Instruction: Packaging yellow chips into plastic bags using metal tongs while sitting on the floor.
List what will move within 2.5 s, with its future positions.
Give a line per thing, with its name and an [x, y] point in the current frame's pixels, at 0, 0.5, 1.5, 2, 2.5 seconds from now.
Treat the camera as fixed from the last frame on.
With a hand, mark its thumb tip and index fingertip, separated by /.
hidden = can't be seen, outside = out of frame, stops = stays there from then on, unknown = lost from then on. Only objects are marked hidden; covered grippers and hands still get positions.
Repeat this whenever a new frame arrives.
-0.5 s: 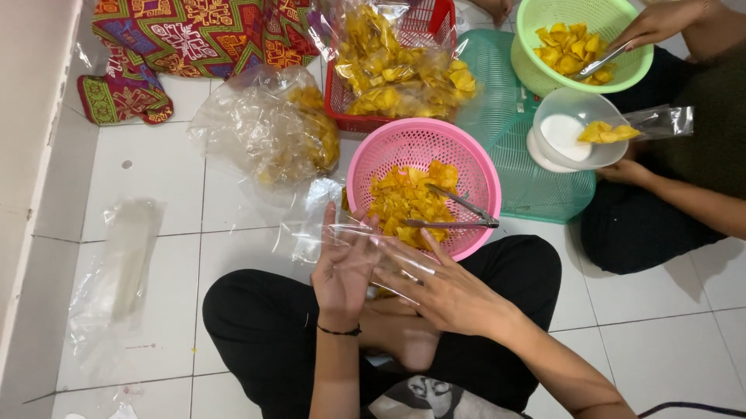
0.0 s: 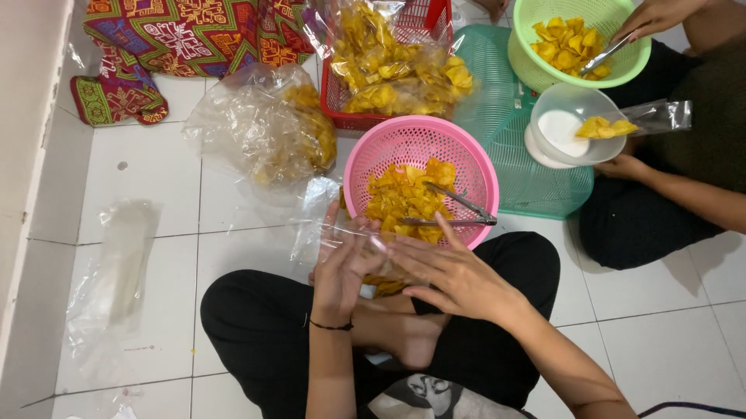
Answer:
metal tongs: [457, 211] [457, 211] [474, 216] [463, 227] [468, 212]
left hand: [350, 235]/[336, 203] [328, 227]/[312, 206] [316, 229]/[297, 209] stops
right hand: [404, 293]/[389, 256] [444, 260]/[438, 228] [494, 232]/[490, 209] [477, 228]/[468, 226] [493, 215]/[488, 205]

